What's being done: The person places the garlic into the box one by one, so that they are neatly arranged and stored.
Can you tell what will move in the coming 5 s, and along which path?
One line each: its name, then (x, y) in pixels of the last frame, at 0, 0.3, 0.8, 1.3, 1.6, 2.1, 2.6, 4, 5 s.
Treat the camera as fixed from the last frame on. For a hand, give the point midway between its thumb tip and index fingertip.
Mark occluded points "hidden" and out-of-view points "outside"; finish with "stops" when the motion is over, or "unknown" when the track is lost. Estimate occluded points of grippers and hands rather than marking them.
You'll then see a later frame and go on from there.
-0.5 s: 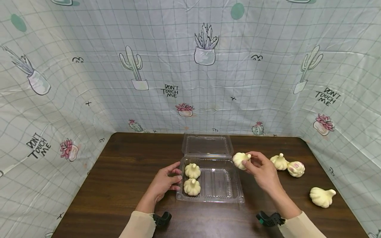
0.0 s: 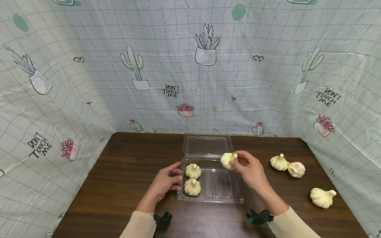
white garlic bulb: (228, 161) (219, 164) (210, 169) stops
right hand: (232, 157) (222, 160) (213, 165) (211, 167) (210, 168) (210, 168) (210, 167) (226, 158) (286, 160)

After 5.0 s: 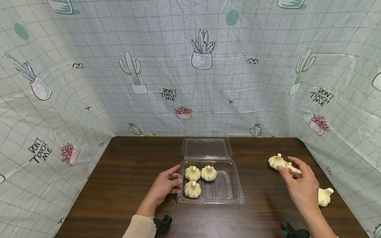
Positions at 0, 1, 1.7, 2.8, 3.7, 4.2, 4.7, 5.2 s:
white garlic bulb: (324, 196) (324, 196) (302, 184) (277, 175) (256, 167) (248, 165) (240, 165) (232, 168)
right hand: (283, 160) (323, 180) (305, 178) (280, 170) (259, 161) (250, 159) (242, 159) (233, 163)

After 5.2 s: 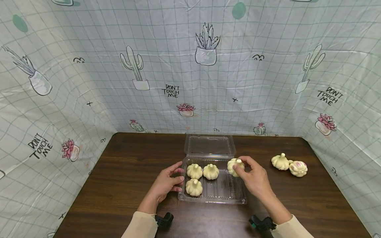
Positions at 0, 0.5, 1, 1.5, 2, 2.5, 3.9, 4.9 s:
white garlic bulb: (235, 167) (226, 172) (222, 176) (217, 182) (213, 187) stops
right hand: (236, 162) (226, 166) (221, 171) (218, 176) (214, 182) (212, 184) (211, 185) (212, 181)

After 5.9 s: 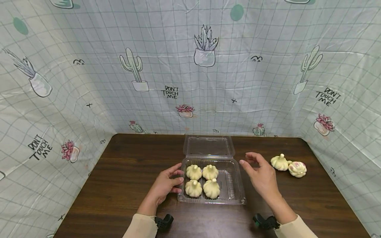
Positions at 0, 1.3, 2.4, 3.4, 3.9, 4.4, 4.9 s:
white garlic bulb: (280, 163) (280, 163) (271, 160) (264, 159) (259, 158) (253, 160) (251, 160)
right hand: (244, 157) (282, 154) (272, 154) (264, 155) (259, 153) (256, 155) (254, 155)

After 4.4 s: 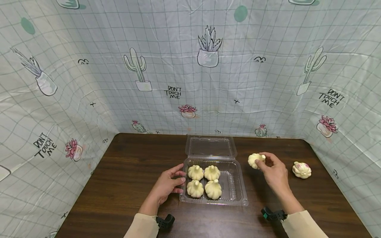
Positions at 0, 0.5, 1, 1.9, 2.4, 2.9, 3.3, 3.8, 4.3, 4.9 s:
white garlic bulb: (256, 161) (253, 161) (246, 162) (230, 170) (227, 173) stops
right hand: (259, 156) (256, 156) (249, 157) (231, 165) (228, 167) (227, 168) (227, 169) (227, 169) (227, 167) (228, 164)

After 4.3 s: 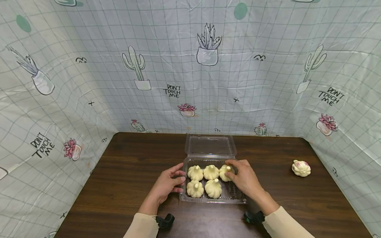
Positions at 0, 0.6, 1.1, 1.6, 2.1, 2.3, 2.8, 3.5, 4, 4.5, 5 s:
garlic bulb with pink marking: (301, 168) (301, 168) (301, 168) (301, 168) (301, 168) (301, 168) (301, 167) (295, 166) (292, 165) (289, 164) (286, 163)
right hand: (226, 166) (228, 163) (238, 156) (264, 149) (295, 151) (303, 154) (301, 160) (294, 163) (292, 163) (287, 164) (284, 161)

